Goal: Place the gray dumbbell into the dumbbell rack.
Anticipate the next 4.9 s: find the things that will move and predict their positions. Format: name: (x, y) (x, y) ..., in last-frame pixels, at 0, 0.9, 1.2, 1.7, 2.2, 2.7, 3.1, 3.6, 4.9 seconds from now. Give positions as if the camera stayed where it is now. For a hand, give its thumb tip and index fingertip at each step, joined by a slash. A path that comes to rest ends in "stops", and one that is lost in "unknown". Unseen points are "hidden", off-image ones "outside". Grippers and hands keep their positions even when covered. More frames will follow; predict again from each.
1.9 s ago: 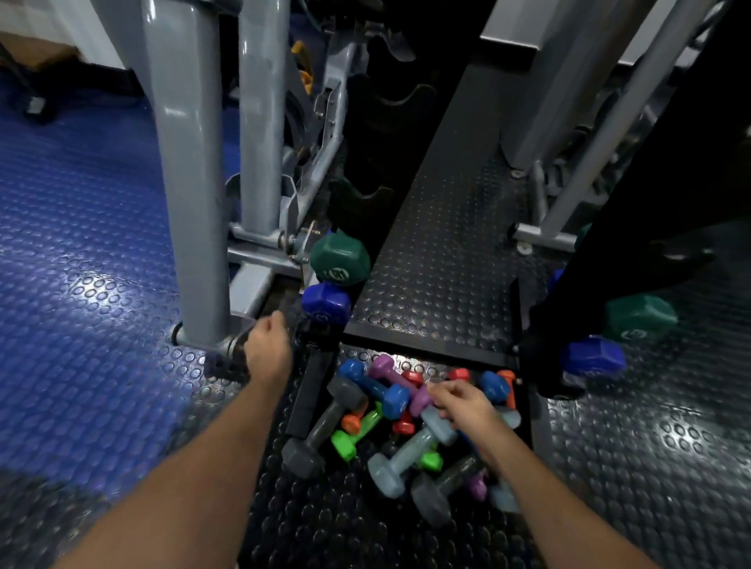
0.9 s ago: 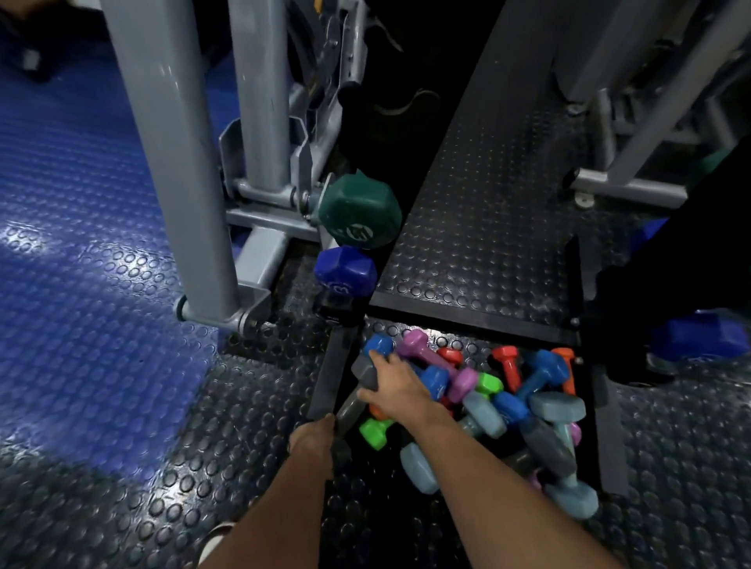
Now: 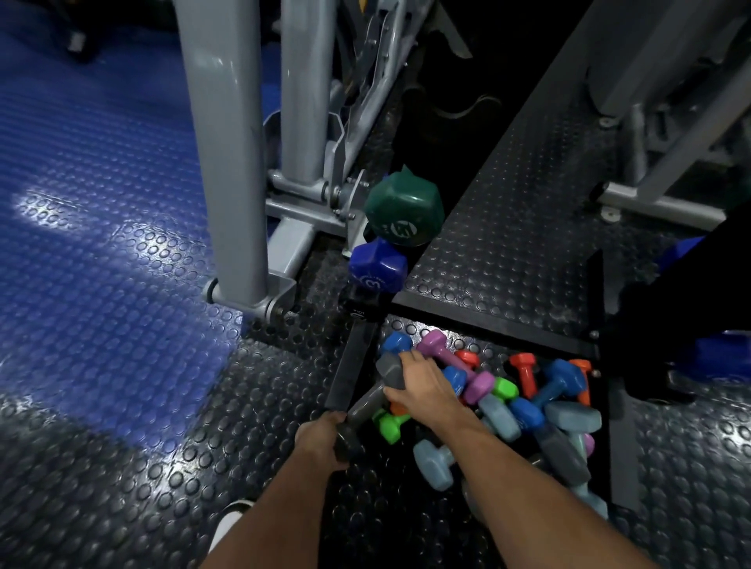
gray dumbbell: (368, 405) (345, 132) (390, 41) (419, 45) (435, 92) (442, 113) stops
gray dumbbell: (540, 466) (540, 466) (540, 466) (540, 466) (540, 466) (540, 466) (540, 466) (540, 466) (524, 482)
left hand: (348, 419)/(340, 426) (282, 32)/(290, 74) outside outside outside outside (357, 31)/(386, 50) (395, 333)/(390, 332) (486, 481)/(485, 490)
right hand: (384, 389)/(397, 363) (362, 177)/(405, 202) (392, 58)/(408, 153) (451, 32)/(408, 116) (500, 113)/(376, 148) (484, 77)/(438, 145) (505, 160)/(480, 197) (557, 401)/(556, 417) (544, 475)/(550, 429)

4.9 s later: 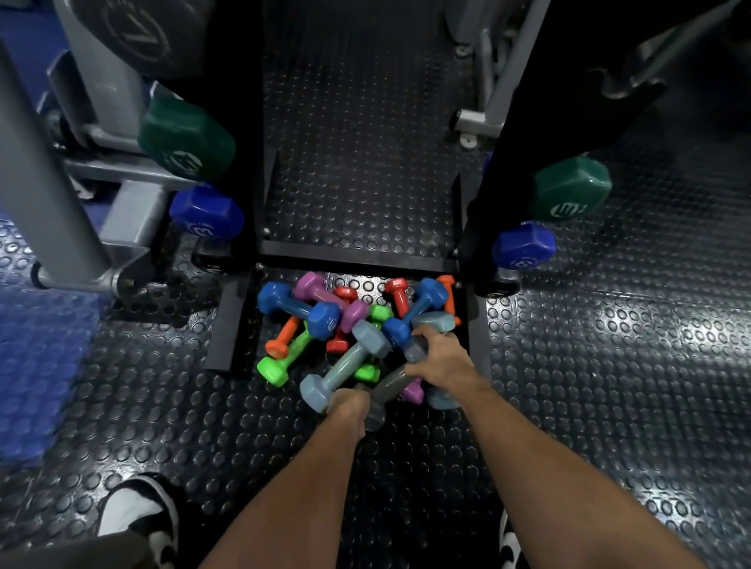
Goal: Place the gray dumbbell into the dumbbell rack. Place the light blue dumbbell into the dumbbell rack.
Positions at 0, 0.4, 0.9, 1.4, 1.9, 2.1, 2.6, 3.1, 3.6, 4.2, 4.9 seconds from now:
gray dumbbell: (393, 384) (405, 369) (536, 308) outside (747, 29) (740, 11) (674, 45) (650, 70) (643, 87) stops
left hand: (366, 393)/(368, 400) (376, 371)/(367, 385) (470, 284)/(456, 300) (706, 249)/(652, 230) outside/(706, 154) outside/(721, 132) (741, 31)/(669, 99) (696, 58)/(615, 84) (454, 248)/(419, 234) (320, 357)/(307, 354) (323, 383)/(320, 383)
right hand: (405, 373)/(411, 335) (421, 366)/(433, 324) (570, 302)/(595, 268) outside outside outside outside outside (570, 278)/(559, 285) (373, 339)/(378, 325) (364, 348)/(376, 326)

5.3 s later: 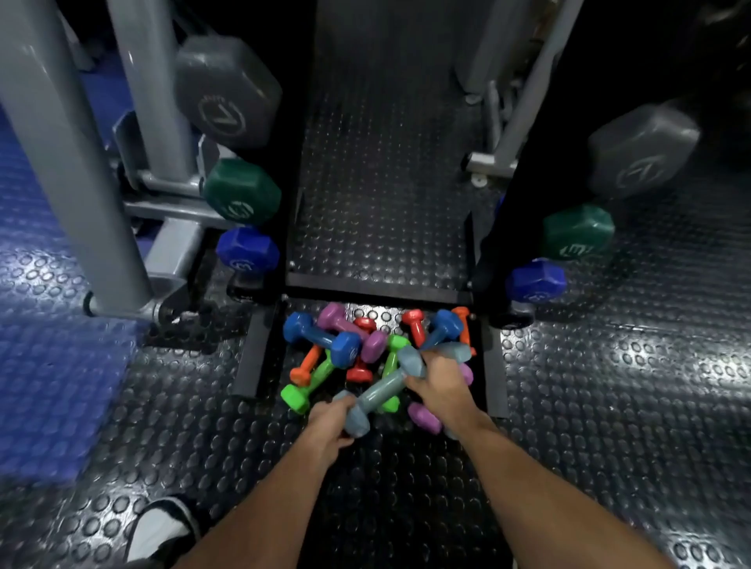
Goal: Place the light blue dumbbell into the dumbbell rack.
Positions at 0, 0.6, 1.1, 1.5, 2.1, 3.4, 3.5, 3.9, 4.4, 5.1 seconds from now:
light blue dumbbell: (381, 391) (536, 316) outside outside outside (746, 9) stops
light blue dumbbell: (459, 375) (459, 375) (459, 375) (459, 375) (459, 375) (459, 375) (459, 375) (459, 375) (464, 392) (460, 391)
left hand: (355, 401)/(347, 406) (497, 318)/(453, 315) outside/(705, 173) outside outside outside/(712, 42) outside/(665, 77) (511, 267)/(479, 272) (476, 350)/(457, 341) (463, 360)/(455, 342)
right hand: (408, 379)/(410, 373) (587, 321)/(628, 310) outside outside outside outside outside (620, 309)/(610, 306) (501, 402)/(498, 406) (462, 414)/(468, 427)

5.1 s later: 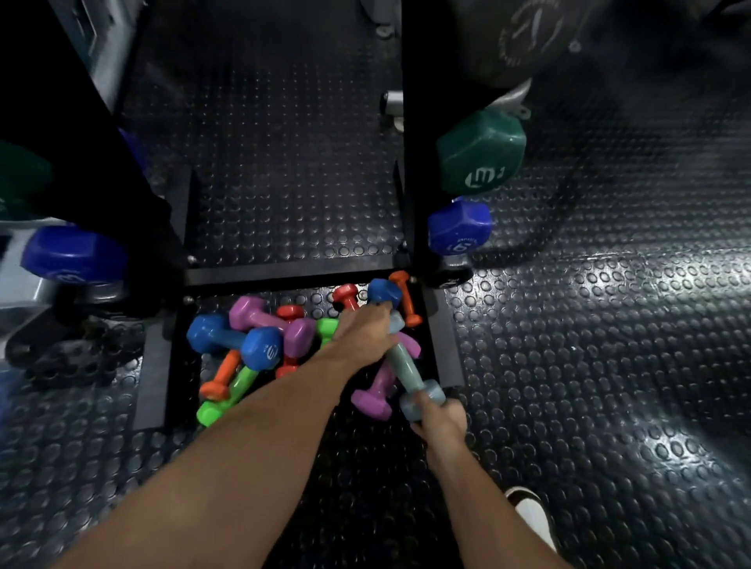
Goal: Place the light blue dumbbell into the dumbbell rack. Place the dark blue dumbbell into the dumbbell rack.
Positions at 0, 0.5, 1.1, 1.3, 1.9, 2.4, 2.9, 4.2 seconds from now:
light blue dumbbell: (406, 367) (285, 303) hidden hidden hidden hidden hidden hidden
left hand: (400, 333)/(389, 313) (297, 275)/(273, 264) unknown
right hand: (410, 393)/(420, 404) (377, 305)/(397, 312) outside unknown

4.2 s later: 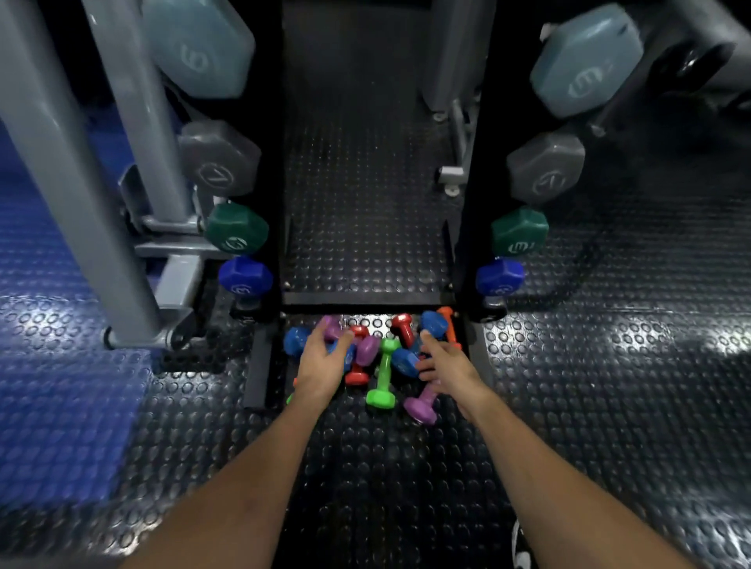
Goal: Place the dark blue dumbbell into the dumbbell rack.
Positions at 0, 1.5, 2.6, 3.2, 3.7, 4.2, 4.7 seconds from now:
dark blue dumbbell: (419, 344) (421, 329) (557, 166) outside outside outside outside
left hand: (349, 332)/(333, 322) (428, 305)/(425, 296) (510, 204)/(487, 158) outside outside outside outside
right hand: (421, 333)/(417, 350) (404, 356)/(419, 359) (646, 161)/(685, 148) outside outside outside outside

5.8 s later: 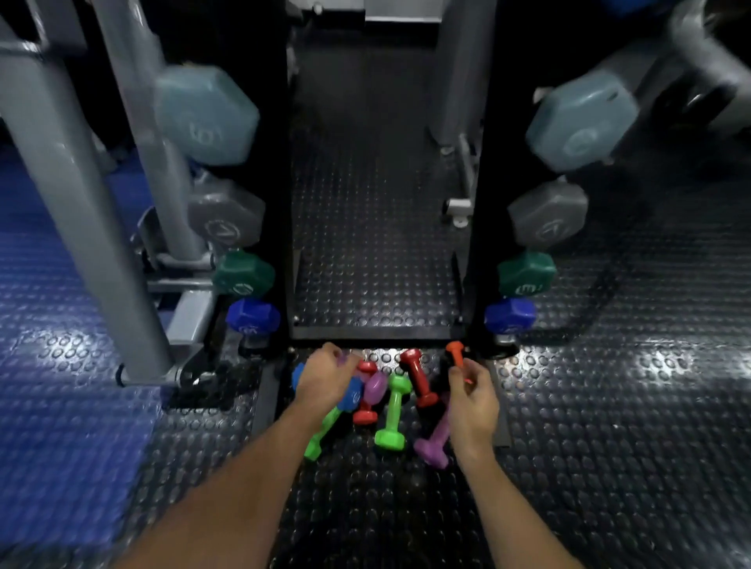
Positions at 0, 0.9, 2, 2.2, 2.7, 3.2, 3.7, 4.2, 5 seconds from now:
dark blue dumbbell: (327, 386) (327, 380) (338, 353) (328, 345) (267, 325) (124, 211) outside hidden outside
left hand: (356, 350)/(344, 361) (311, 368)/(298, 372) (315, 334)/(308, 347) (304, 329)/(294, 345) (257, 301)/(248, 319) (170, 196)/(163, 230) outside outside outside
right hand: (455, 367)/(460, 360) (334, 388)/(351, 371) (352, 364)/(371, 347) (349, 356)/(368, 334) (297, 344)/(334, 313) (194, 244)/(281, 218) outside/(169, 66) unknown

